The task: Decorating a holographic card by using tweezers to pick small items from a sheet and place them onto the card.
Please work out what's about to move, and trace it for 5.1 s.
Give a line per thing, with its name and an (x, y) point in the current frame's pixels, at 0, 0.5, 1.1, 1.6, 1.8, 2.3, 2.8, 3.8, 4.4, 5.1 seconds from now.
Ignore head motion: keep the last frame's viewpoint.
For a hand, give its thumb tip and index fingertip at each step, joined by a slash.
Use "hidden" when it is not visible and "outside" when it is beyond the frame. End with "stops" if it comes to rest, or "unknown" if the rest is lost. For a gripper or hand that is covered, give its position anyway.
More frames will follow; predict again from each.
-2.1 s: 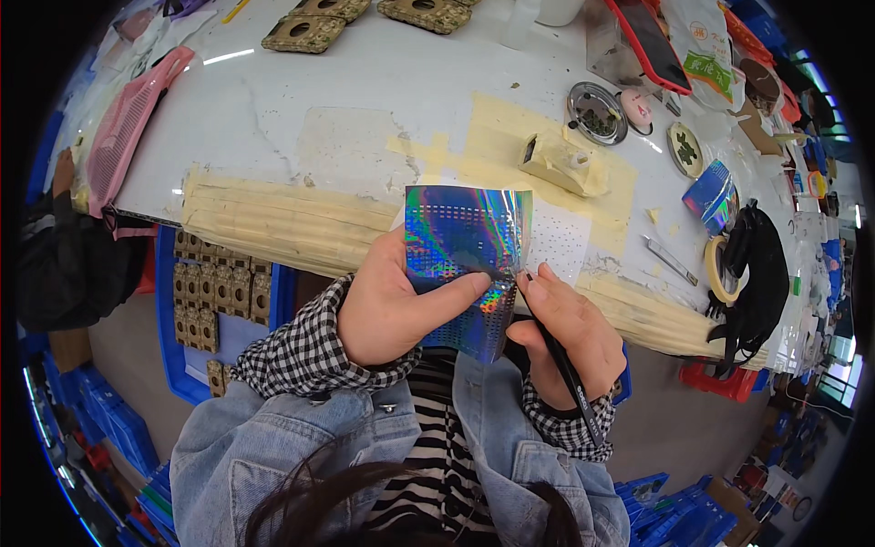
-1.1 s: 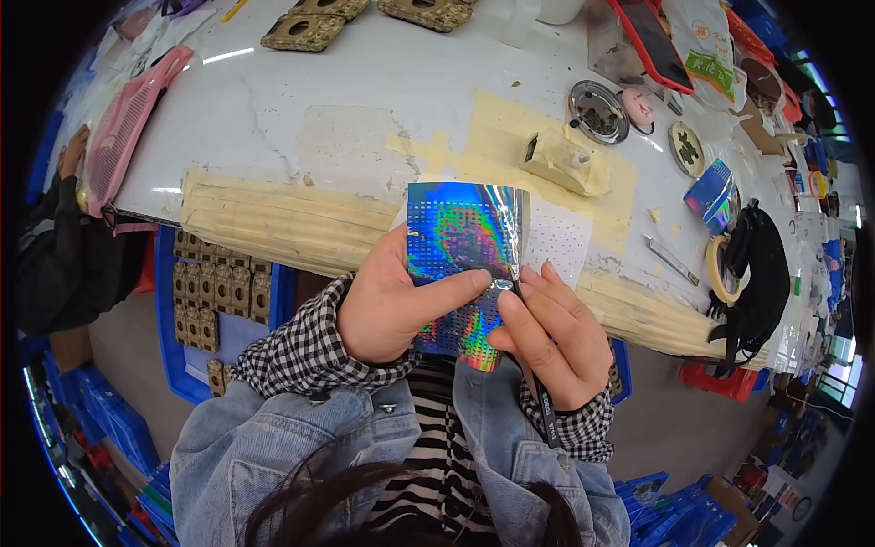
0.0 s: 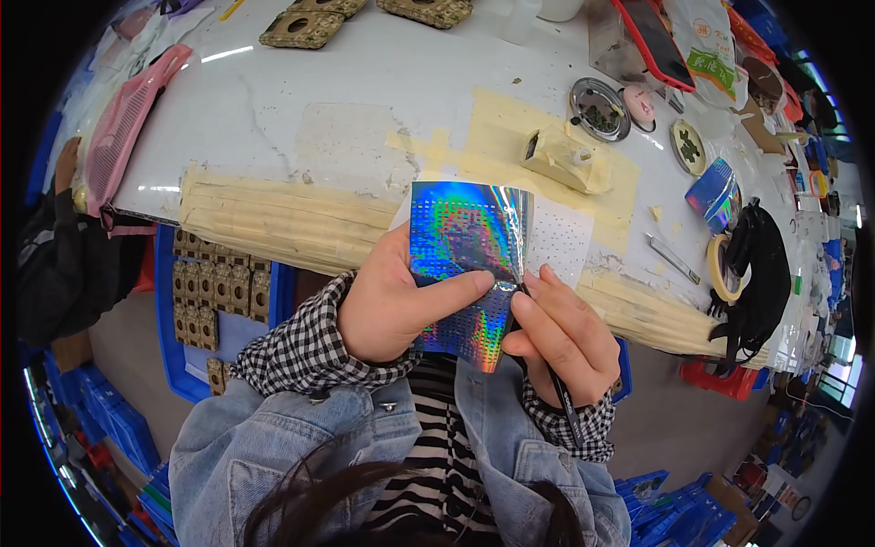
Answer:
blue holographic sticker sheet: (469, 268) (469, 269) (465, 267) (415, 224) (416, 223) (417, 221) (466, 254) (488, 276) (479, 273) (476, 274)
black tweezers: (554, 369) (569, 369) (588, 369) (573, 349) (572, 346) (585, 348) (630, 345) (551, 379) (551, 381) (523, 387)
left hand: (484, 280)/(497, 251) (484, 280)/(498, 250) (471, 268)/(482, 237) (409, 222)/(418, 189) (410, 225)/(416, 187) (413, 221)/(423, 180) (471, 262)/(485, 223) (469, 288)/(466, 215) (478, 291)/(468, 216) unknown

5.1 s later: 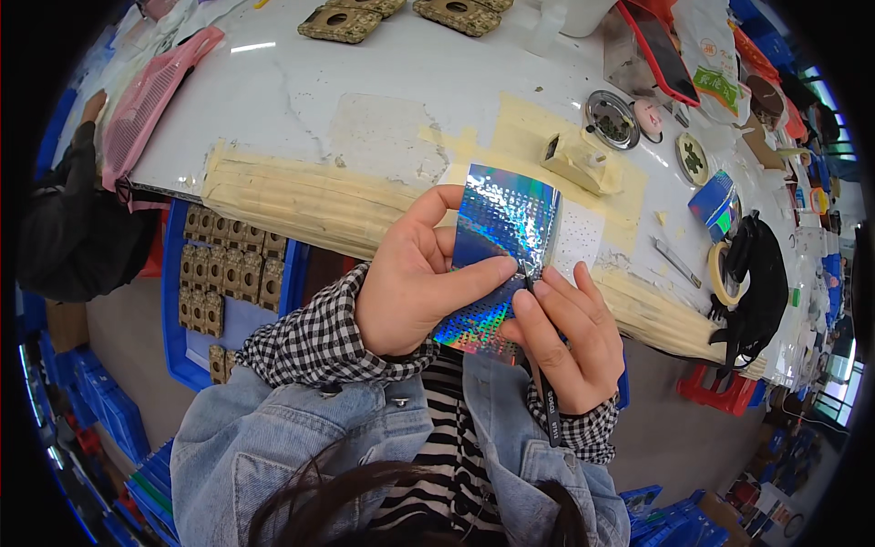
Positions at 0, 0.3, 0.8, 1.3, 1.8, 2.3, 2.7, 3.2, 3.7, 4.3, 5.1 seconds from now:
blue holographic sticker sheet: (502, 257) (500, 258) (476, 216) (478, 211) (494, 223) (511, 235) (503, 237) (499, 239) (497, 237) (497, 238) (463, 194)
black tweezers: (543, 366) (550, 368) (588, 353) (584, 339) (603, 340) (578, 335) (571, 326) (571, 326) (546, 335) (547, 340) (568, 338)
right hand: (502, 326)/(516, 295) (503, 332)/(519, 298) (559, 316)/(578, 295) (559, 300)/(571, 282) (575, 303)/(586, 292) (518, 318)/(553, 259) (514, 307)/(542, 250) (516, 303)/(544, 248) (500, 299)/(520, 254) (500, 308)/(512, 264) (540, 301)/(558, 271)

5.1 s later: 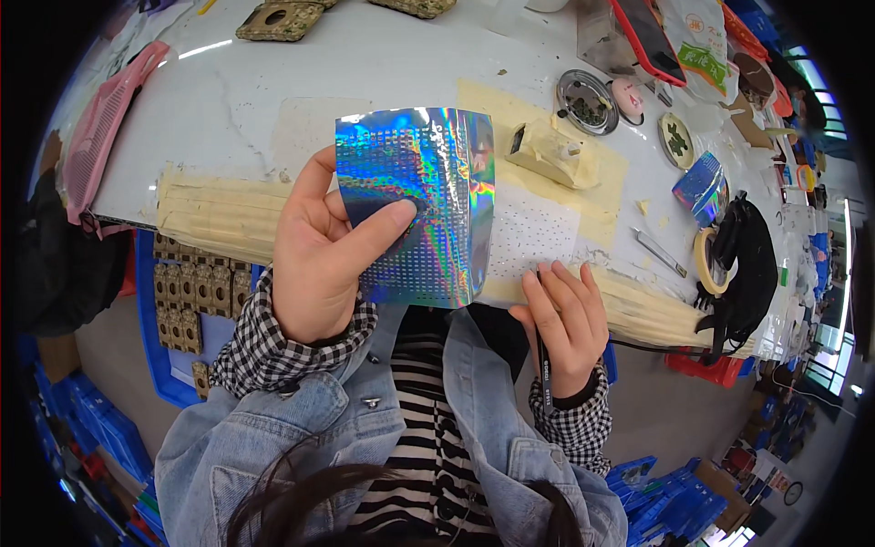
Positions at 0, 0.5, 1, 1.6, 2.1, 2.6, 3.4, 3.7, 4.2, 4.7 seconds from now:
blue holographic sticker sheet: (416, 205) (411, 203) (408, 206) (405, 208) (406, 206) (407, 204) (326, 118) (330, 118) stops
black tweezers: (543, 345) (537, 337) (552, 341) (582, 310) (583, 295) (578, 305) (670, 305) (669, 300) (658, 283) (657, 270)
right hand: (512, 306)/(530, 274) (516, 301)/(526, 266) (523, 301)/(537, 270) (542, 275)/(554, 265) (546, 267)/(550, 263) (534, 277)/(551, 266) (670, 272)/(662, 268) (671, 271)/(663, 264) (666, 258)/(671, 254) (653, 262)/(669, 253)

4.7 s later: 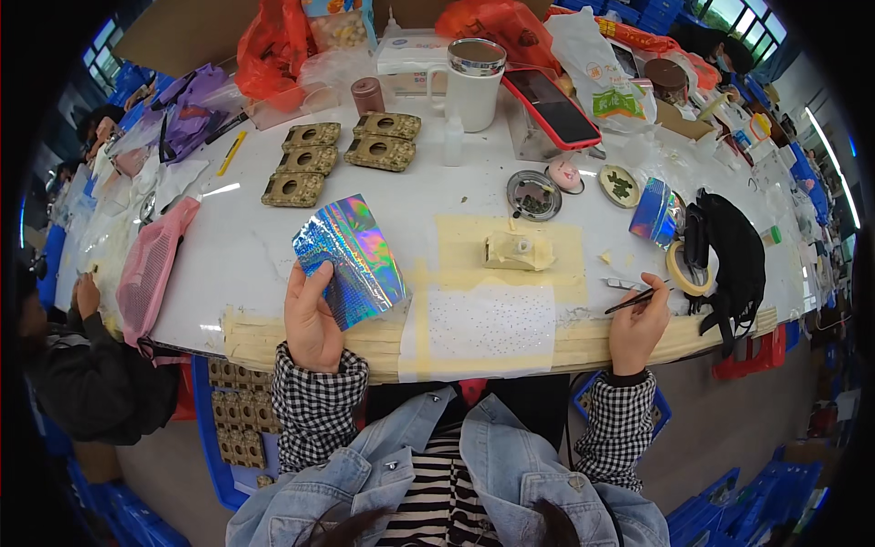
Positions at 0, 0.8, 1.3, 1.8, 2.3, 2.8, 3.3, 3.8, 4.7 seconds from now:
blue holographic sticker sheet: (350, 261) (353, 262) (355, 262) (359, 264) (379, 276) (381, 276) (383, 285) (468, 341) (461, 341)
black tweezers: (634, 299) (633, 307) (633, 307) (633, 307) (633, 307) (633, 307) (642, 295) (558, 394) (531, 390)
right hand: (633, 294)/(643, 281) (581, 427)/(570, 420) (476, 308)/(483, 293) (469, 314)/(476, 296) (468, 358)/(470, 334) (658, 320)/(657, 310) (655, 303)/(656, 292) (656, 430)/(562, 356) (502, 371)/(503, 347)

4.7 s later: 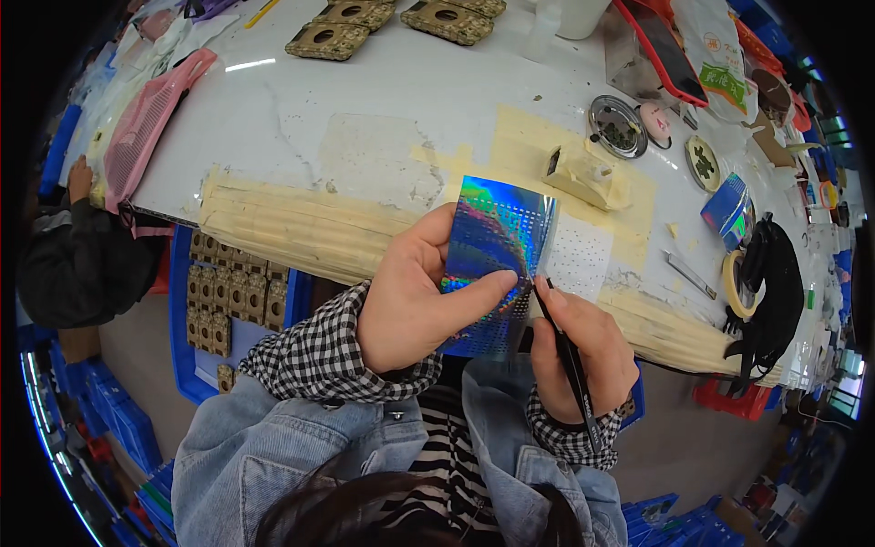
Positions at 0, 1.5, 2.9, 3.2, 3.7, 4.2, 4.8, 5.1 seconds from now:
black tweezers: (566, 361) (560, 358) (535, 362) stops
left hand: (508, 282)/(509, 223) (500, 277)/(498, 214) (501, 272)/(503, 214) stops
right hand: (532, 321)/(551, 292) (527, 312)/(542, 285) (504, 325)/(511, 300) stops

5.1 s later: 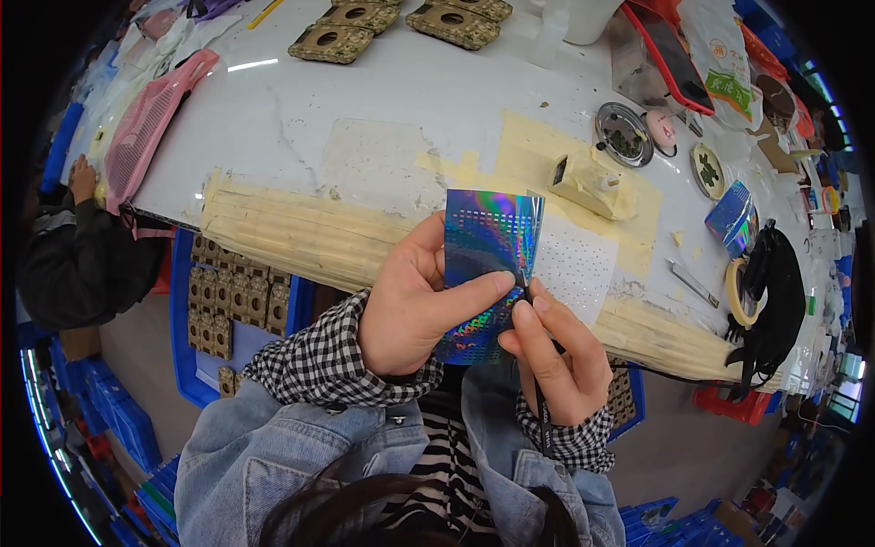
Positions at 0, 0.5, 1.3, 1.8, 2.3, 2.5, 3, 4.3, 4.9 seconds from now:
blue holographic sticker sheet: (489, 275) (492, 278) (490, 280) (459, 244) (400, 207) (398, 210) (405, 218) (496, 295) (488, 295)
black tweezers: (539, 372) (541, 375) (544, 380) (562, 380) (559, 386) stops
left hand: (501, 282)/(503, 224) (504, 285)/(505, 230) (502, 284)/(505, 230) (460, 245)/(462, 195) (382, 200)/(386, 163) (380, 206)/(384, 169) (385, 213)/(396, 175) (507, 308)/(511, 241) (503, 294)/(503, 236)
right hand: (508, 331)/(515, 306) (508, 336)/(517, 312) (511, 337)/(521, 317) (524, 351)/(544, 328) (537, 350)/(546, 329) (540, 345)/(545, 327) (546, 351)/(552, 343) (514, 348)/(545, 313) (513, 349)/(541, 317)

